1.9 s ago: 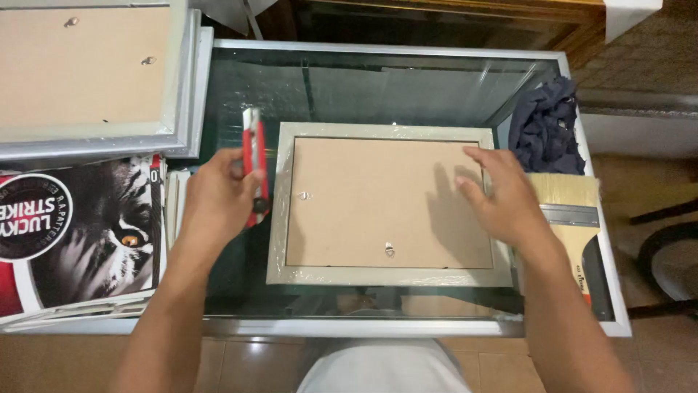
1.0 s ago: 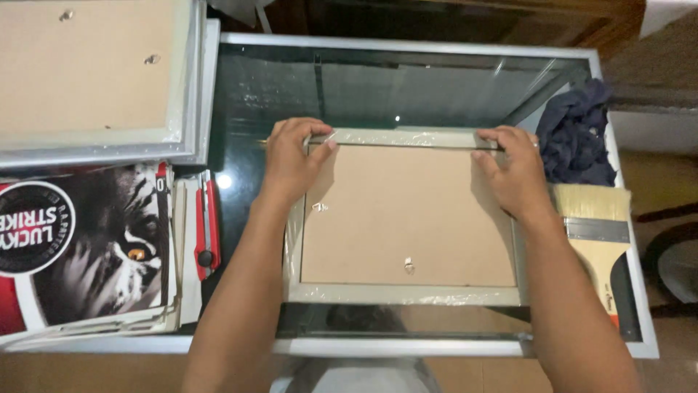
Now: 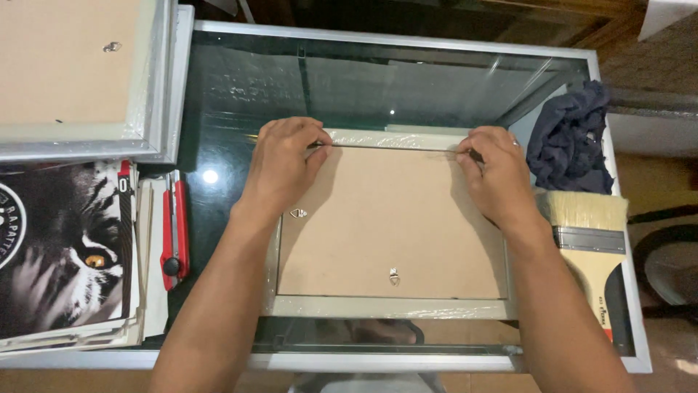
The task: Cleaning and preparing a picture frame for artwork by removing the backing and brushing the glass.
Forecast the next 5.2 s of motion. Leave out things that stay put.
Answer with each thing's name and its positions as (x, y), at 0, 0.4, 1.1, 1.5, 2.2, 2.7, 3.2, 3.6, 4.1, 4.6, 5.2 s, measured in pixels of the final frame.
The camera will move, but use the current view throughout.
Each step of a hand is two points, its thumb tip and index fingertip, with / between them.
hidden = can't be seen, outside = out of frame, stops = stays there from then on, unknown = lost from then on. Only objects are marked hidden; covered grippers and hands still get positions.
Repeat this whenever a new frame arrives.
left hand: (324, 153)/(328, 149) (327, 150)/(326, 147) (279, 213)/(267, 208) (275, 215)/(265, 205) (313, 309)/(316, 300) (312, 317)/(310, 299) (310, 136)/(319, 129) (315, 142)/(321, 134) (319, 138)/(316, 143) (288, 144)/(285, 153) (270, 224)/(257, 239)
right hand: (459, 157)/(460, 153) (466, 155)/(467, 154) (506, 218)/(510, 217) (507, 217)/(510, 208) (460, 301)/(459, 295) (462, 307)/(455, 292) (461, 147)/(471, 151) (457, 150)/(469, 156) (458, 149)/(464, 157) (480, 164)/(484, 169) (498, 222)/(509, 227)

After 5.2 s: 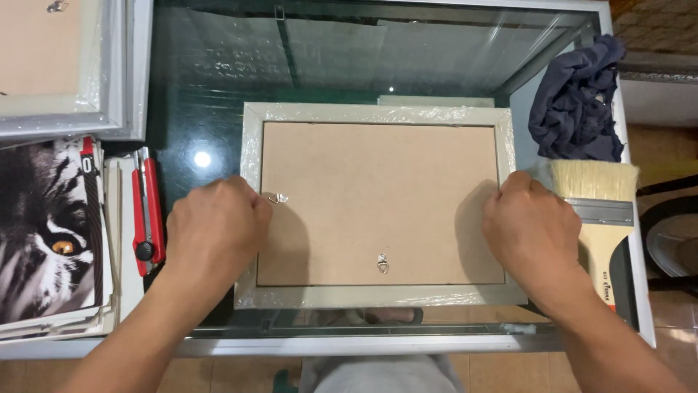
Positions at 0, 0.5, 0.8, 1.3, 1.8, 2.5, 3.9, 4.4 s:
brown backing board: (381, 204) (385, 202) (382, 201) (384, 200) (388, 202) (383, 200) (389, 5) (377, 40)
left hand: (256, 202)/(243, 219) (251, 200)/(247, 216) (264, 253)/(272, 258) (295, 289)/(300, 278) (266, 238)/(260, 241) (267, 192)/(263, 197) (279, 13)/outside (281, 50)/(248, 18)
right hand: (501, 196)/(513, 201) (518, 193)/(511, 198) (480, 263)/(472, 268) (463, 285)/(475, 295) (483, 280)/(487, 270) (481, 240)/(491, 228) (476, 55)/(495, 38) (466, 86)/(481, 56)

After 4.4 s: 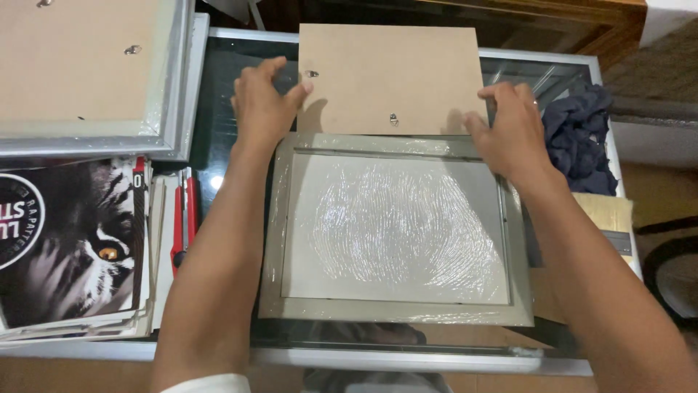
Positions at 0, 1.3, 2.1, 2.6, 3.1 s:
clear plastic film: (398, 227) (381, 86) stops
left hand: (307, 89)/(280, 63) (317, 123)/(319, 116) (329, 134)/(306, 87) (298, 137)/(286, 110) (312, 162)/(295, 147)
right hand: (472, 120)/(484, 94) (432, 141)/(436, 116) (492, 187)/(489, 160) (513, 187)/(496, 166) (528, 195)/(505, 171)

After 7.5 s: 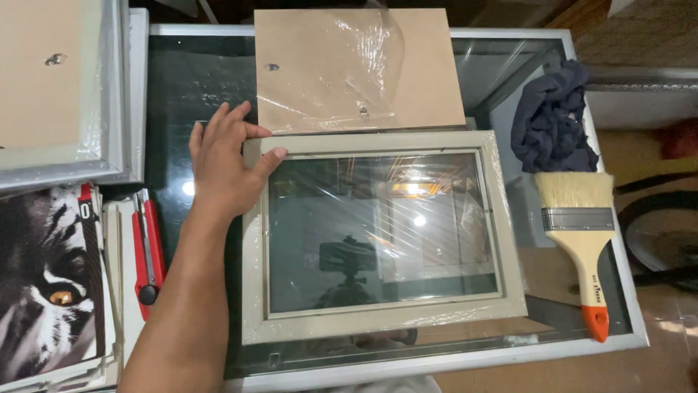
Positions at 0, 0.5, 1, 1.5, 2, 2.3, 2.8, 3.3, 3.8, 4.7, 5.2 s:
wide paintbrush with orange tip: (581, 238) (581, 224) (580, 200) (461, 173) (336, 249) (550, 187) (419, 253) (352, 218) (554, 187) (551, 133) (449, 266)
left hand: (285, 152)/(269, 140) (286, 154)/(270, 141) (260, 145)/(262, 132) (268, 146)/(259, 142) stops

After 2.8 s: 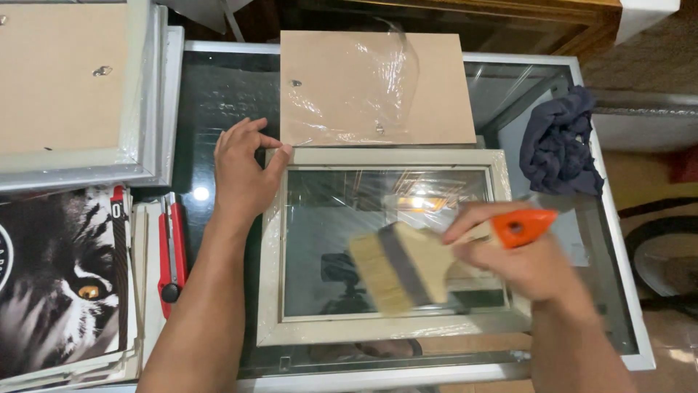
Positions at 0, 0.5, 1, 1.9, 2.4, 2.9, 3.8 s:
wide paintbrush with orange tip: (431, 259) (367, 225) (560, 202) (557, 151) (461, 269) (421, 340) (336, 229)
left hand: (285, 154)/(278, 154) (284, 152)/(276, 152) (285, 154)/(277, 153) (285, 153)/(277, 151) (285, 152)/(277, 153) (285, 153)/(277, 153) (275, 148)/(272, 139)
right hand: (466, 262)/(453, 250) (407, 260)/(404, 228) (606, 190)/(600, 185) (586, 174)/(590, 173) (543, 302)/(535, 288) (511, 352)/(495, 333) (375, 313)/(359, 274)

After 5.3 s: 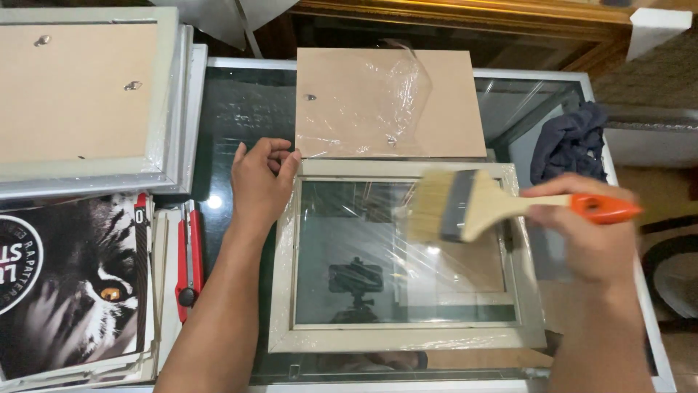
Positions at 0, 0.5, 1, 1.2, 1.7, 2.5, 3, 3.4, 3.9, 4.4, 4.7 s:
wide paintbrush with orange tip: (487, 205) (399, 204) (577, 186) (438, 200) (579, 182) (532, 180) (575, 196) (512, 280) (430, 216) (393, 201) (409, 337)
right hand: (541, 210)/(530, 196) (440, 256)/(441, 220) (635, 191)/(631, 185) (490, 247)/(493, 216) (637, 189)/(634, 175) (599, 203)/(592, 186) (649, 189)/(638, 183) (560, 336)/(539, 324) (437, 289)/(431, 259) (407, 282)/(399, 248) (440, 367)/(443, 374)

